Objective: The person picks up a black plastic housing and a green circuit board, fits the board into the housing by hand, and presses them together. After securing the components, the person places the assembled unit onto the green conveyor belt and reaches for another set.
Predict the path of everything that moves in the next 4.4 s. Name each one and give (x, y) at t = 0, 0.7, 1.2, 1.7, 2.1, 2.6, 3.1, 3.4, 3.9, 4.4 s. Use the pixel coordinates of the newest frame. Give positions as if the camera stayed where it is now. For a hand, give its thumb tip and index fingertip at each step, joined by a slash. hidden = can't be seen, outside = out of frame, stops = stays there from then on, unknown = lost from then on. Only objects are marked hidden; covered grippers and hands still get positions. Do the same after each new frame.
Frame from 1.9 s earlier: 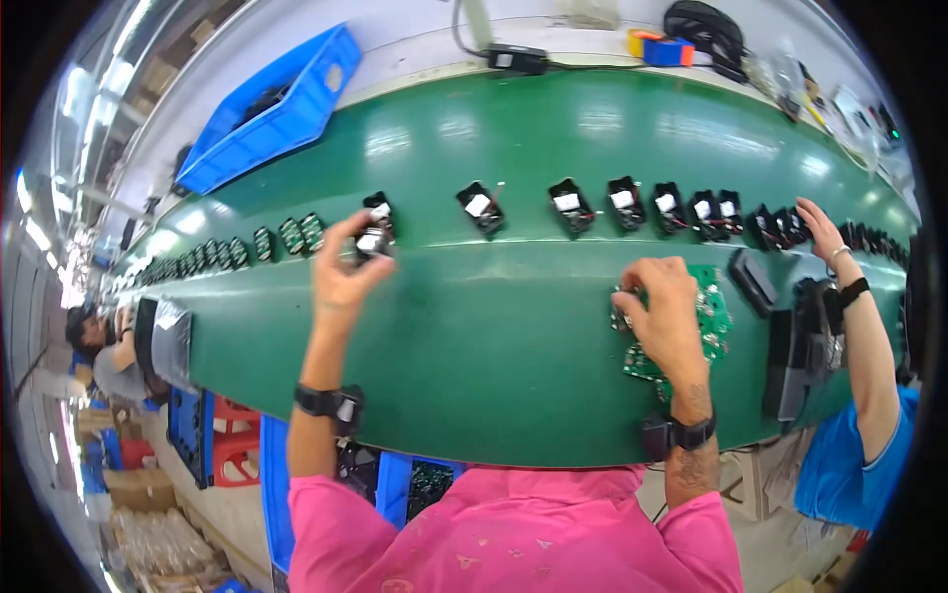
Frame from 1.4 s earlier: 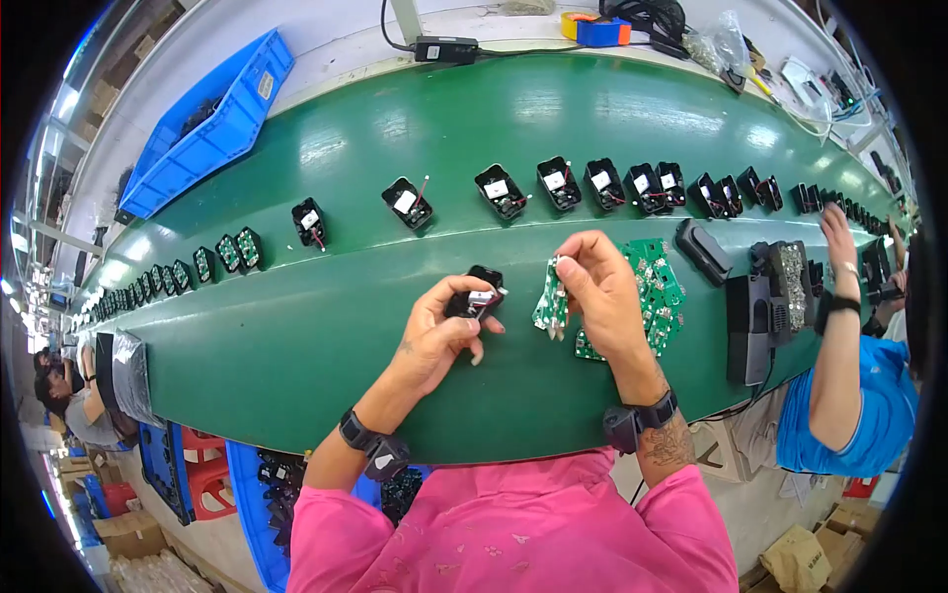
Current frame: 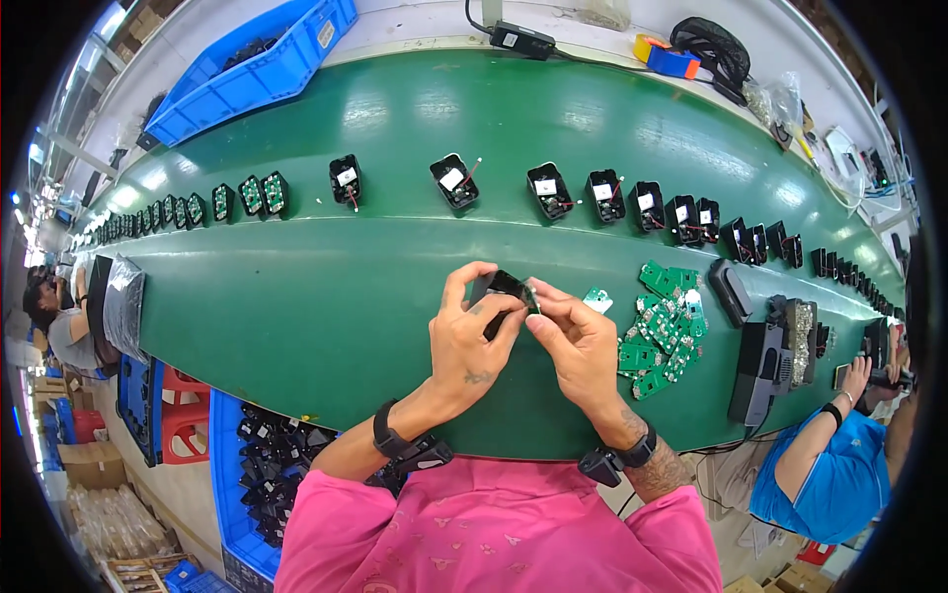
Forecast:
black plastic housing: (504, 292) (533, 290) (544, 289) (565, 312) (568, 299) (586, 294) (591, 298) (591, 295) (585, 301) (601, 324)
green circuit board: (530, 301) (544, 304) (559, 308) (570, 321) (575, 313) (594, 313) (597, 314) (595, 313) (611, 324) (595, 340)
left hand: (516, 314)/(515, 303) (529, 325)/(508, 250) (520, 311)/(509, 255) (534, 325)/(533, 273) (535, 319)/(526, 269) (528, 321)/(525, 272) (532, 324)/(543, 281) (546, 325)/(531, 262) (549, 323)/(543, 271) (547, 317)/(558, 278)
right hand: (534, 323)/(529, 294) (540, 324)/(566, 255) (546, 324)/(569, 260) (549, 317)/(546, 302) (560, 316)/(561, 307) (556, 325)/(559, 321) (553, 325)/(560, 321) (575, 306)/(578, 294) (591, 309)/(582, 325) (567, 328)/(568, 340)

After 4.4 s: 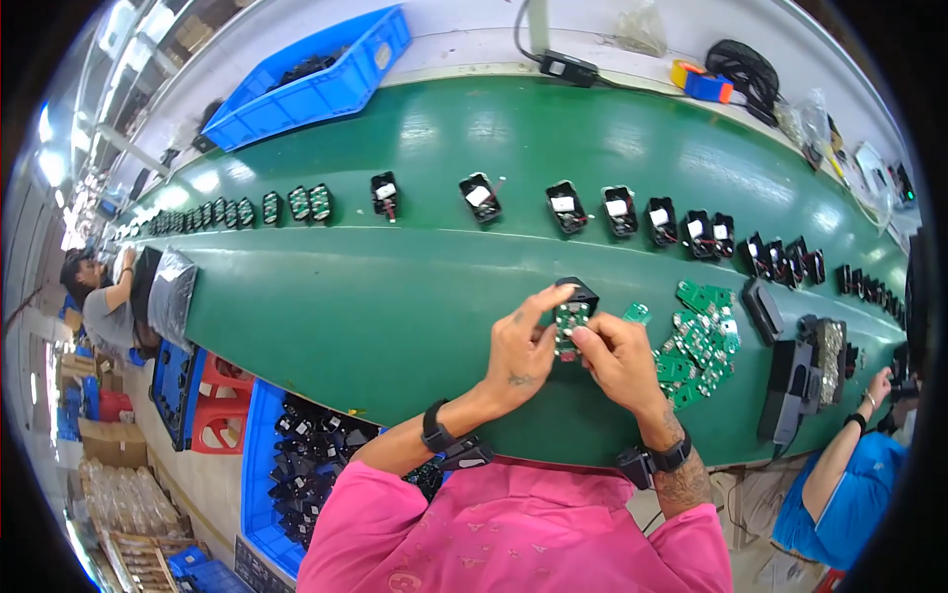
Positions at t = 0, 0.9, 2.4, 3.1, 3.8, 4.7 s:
black plastic housing: (575, 311) (577, 321) (366, 200) stops
black plastic housing: (385, 194) (385, 194) (391, 218) (572, 318) (586, 324) (596, 339)
green circuit board: (570, 326) (578, 322) (367, 199) stops
green circuit board: (637, 314) (637, 314) (624, 311) (596, 349) (605, 334) (606, 343)
left hand: (559, 323)/(567, 285) (565, 314)/(562, 300) (402, 245)/(404, 207) (570, 346)/(576, 318) (587, 364)/(586, 287) (592, 361)/(597, 311)
right hand: (575, 334)/(578, 346) (577, 320)/(576, 288) (634, 324)/(636, 317) (597, 359)/(600, 344) (603, 343)/(609, 326) (607, 350)/(603, 338)

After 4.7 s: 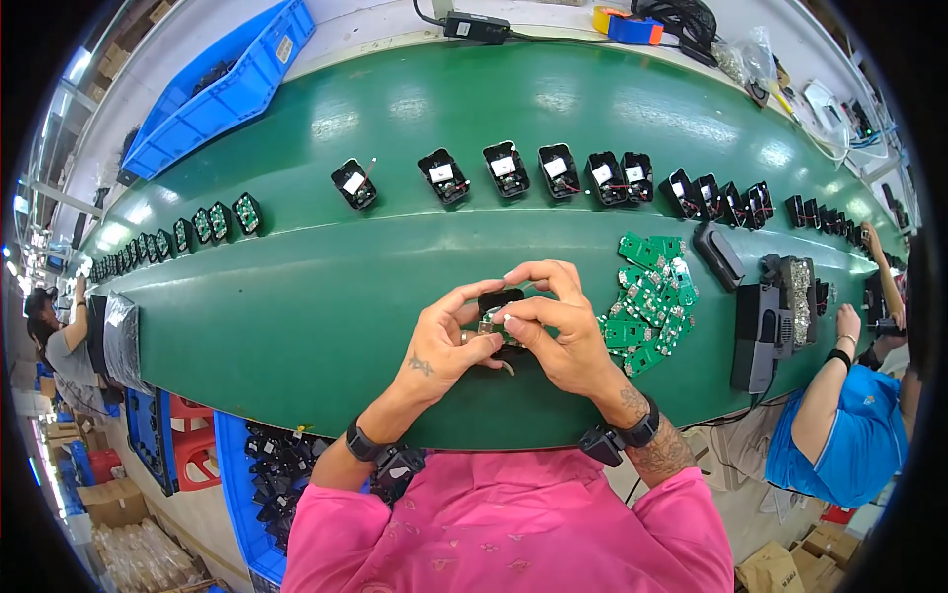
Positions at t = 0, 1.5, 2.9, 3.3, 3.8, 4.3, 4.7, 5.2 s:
black plastic housing: (499, 314) (499, 302) (510, 306) (511, 293) (518, 298) (522, 305) (547, 320) (336, 222)
green circuit board: (496, 323) (508, 316) (516, 317) (512, 303) (519, 300) (522, 312) (426, 265) (336, 222)
left hand: (498, 340)/(499, 283) (492, 333)/(492, 282) (502, 315)/(512, 274) (486, 311)/(490, 257) (501, 297)/(499, 273) (504, 304)/(498, 279) (519, 328)/(523, 316) (323, 216)/(323, 199)
right hand: (510, 326)/(502, 315) (519, 328)/(520, 331) (525, 314)/(535, 331) (522, 317)/(529, 327) (527, 307)/(526, 275) (524, 309)/(519, 263) (538, 335)/(533, 279) (638, 260)/(654, 224)

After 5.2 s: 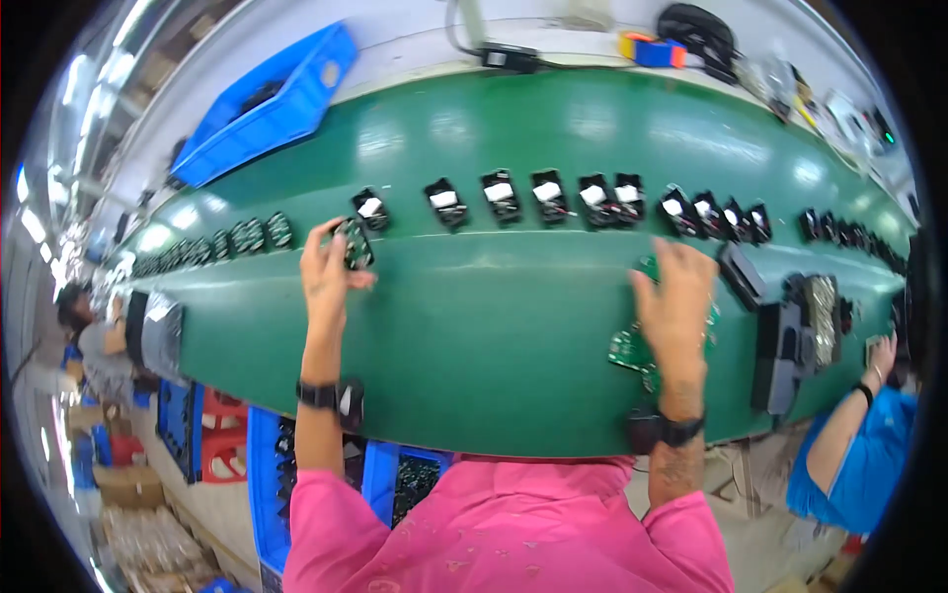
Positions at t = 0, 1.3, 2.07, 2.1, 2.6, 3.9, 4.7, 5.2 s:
black plastic housing: (353, 243) (344, 217) stops
black plastic housing: (370, 209) (540, 303) (523, 296) (524, 296) (525, 297) (567, 315) (567, 301) (573, 306)
green circuit board: (353, 243) (342, 216) stops
green circuit board: hidden (579, 295) (560, 309) (560, 309) (558, 308) (558, 317) (561, 317) (574, 318)
left hand: (345, 237)/(346, 222) (560, 342)/(562, 289) (552, 326)/(555, 298) (550, 323)/(553, 297) (543, 320)/(552, 304) (563, 327)/(560, 281) (557, 326)/(564, 278) (562, 329)/(574, 283)
right hand: (636, 282)/(651, 246) (596, 292)/(582, 273) (581, 304)/(569, 282) (582, 304)/(570, 281) (576, 308)/(566, 284) (573, 323)/(570, 313) (577, 330)/(580, 329) (581, 329)/(585, 329)

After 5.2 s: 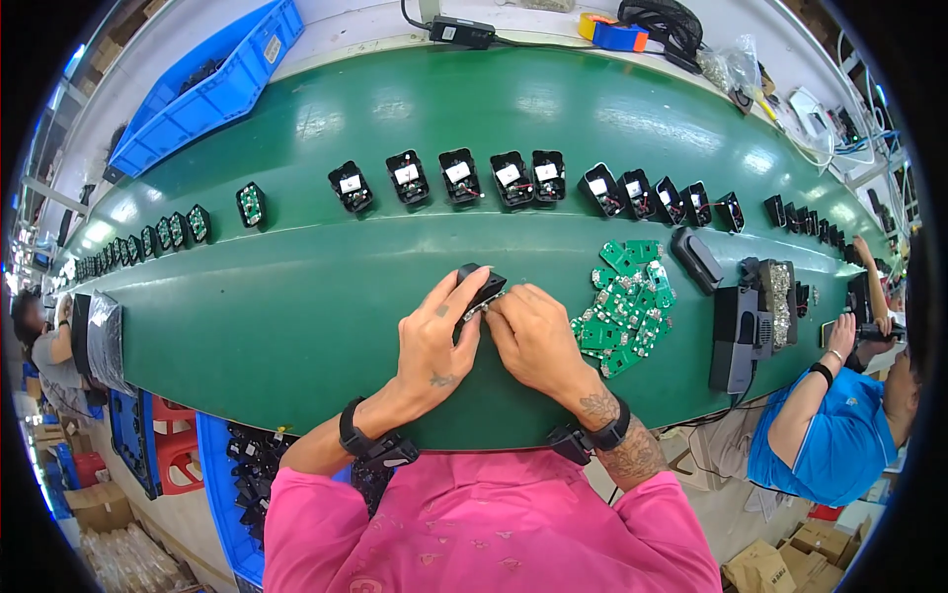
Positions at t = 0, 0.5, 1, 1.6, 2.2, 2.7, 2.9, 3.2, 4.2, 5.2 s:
black plastic housing: (478, 292) (474, 287) (482, 300) (499, 296) (491, 302) (494, 305) (504, 300) (294, 202) (307, 191) (307, 191)
black plastic housing: (350, 187) (350, 187) (350, 187) (350, 187) (350, 187) (350, 187) (350, 187) (350, 187) (489, 291) (505, 300)
green circuit board: (486, 304) (483, 298) (493, 306) (500, 299) (493, 303) (495, 315) (503, 308) (294, 201) (307, 190) (307, 190)
green circuit board: hidden hidden hidden hidden hidden hidden hidden hidden (585, 295) (518, 320)
left hand: (474, 316)/(483, 267) (475, 318)/(467, 262) (469, 315)/(475, 270) (478, 308)/(486, 260) (483, 295)/(479, 271) (483, 313)/(483, 287) (484, 296)/(488, 273) (290, 198)/(286, 184) (496, 314)/(485, 259) (513, 338)/(522, 297)
right hand: (495, 315)/(500, 315) (495, 300)/(497, 298) (493, 298)/(495, 305) (507, 301)/(515, 314) (501, 305)/(501, 267) (500, 313)/(499, 279) (508, 309)/(511, 269) (617, 287)/(625, 270) (602, 291)/(594, 280) (537, 312)/(536, 312)

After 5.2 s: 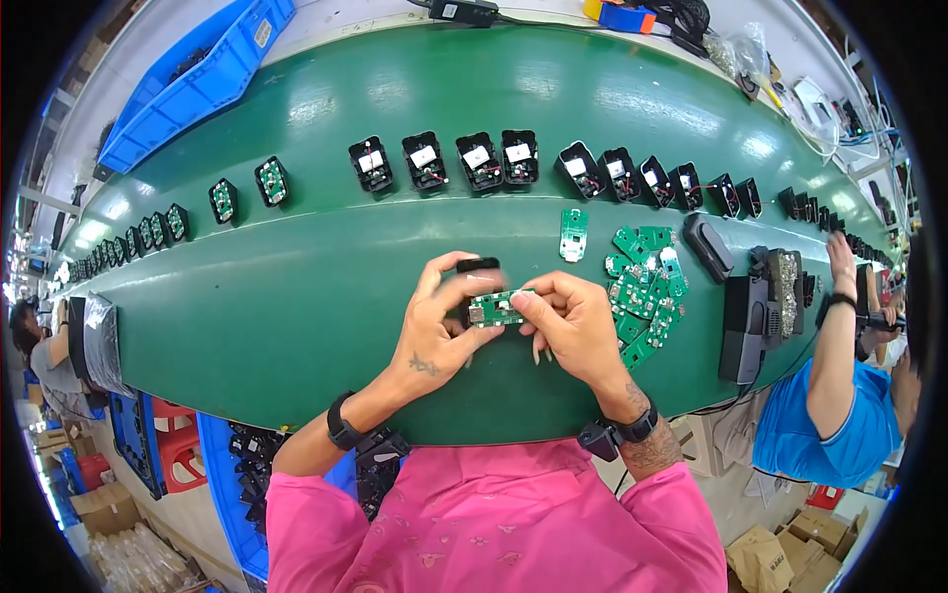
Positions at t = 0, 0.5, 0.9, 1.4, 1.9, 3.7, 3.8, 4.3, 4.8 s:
black plastic housing: (478, 288) (491, 296) (490, 283) (491, 279) (501, 282) (525, 292) stops
green circuit board: (496, 308) (496, 303) (488, 301) (495, 301) (499, 304) (524, 319) (511, 304) (524, 290) (518, 295)
left hand: (491, 328)/(500, 284) (490, 312)/(481, 251) (492, 313)/(485, 258) (482, 308)/(471, 252) (488, 314)/(479, 255) (505, 313)/(515, 264) (501, 304)/(512, 257) (510, 304)/(514, 246) (512, 291)/(506, 263)
right hand: (516, 300)/(515, 300) (507, 306)/(510, 284) (507, 309)/(509, 303) (508, 315)/(513, 315) (515, 319)/(519, 321) (533, 305)/(539, 319) (523, 314)/(531, 322) (532, 301)/(545, 322) (522, 318)/(533, 256)

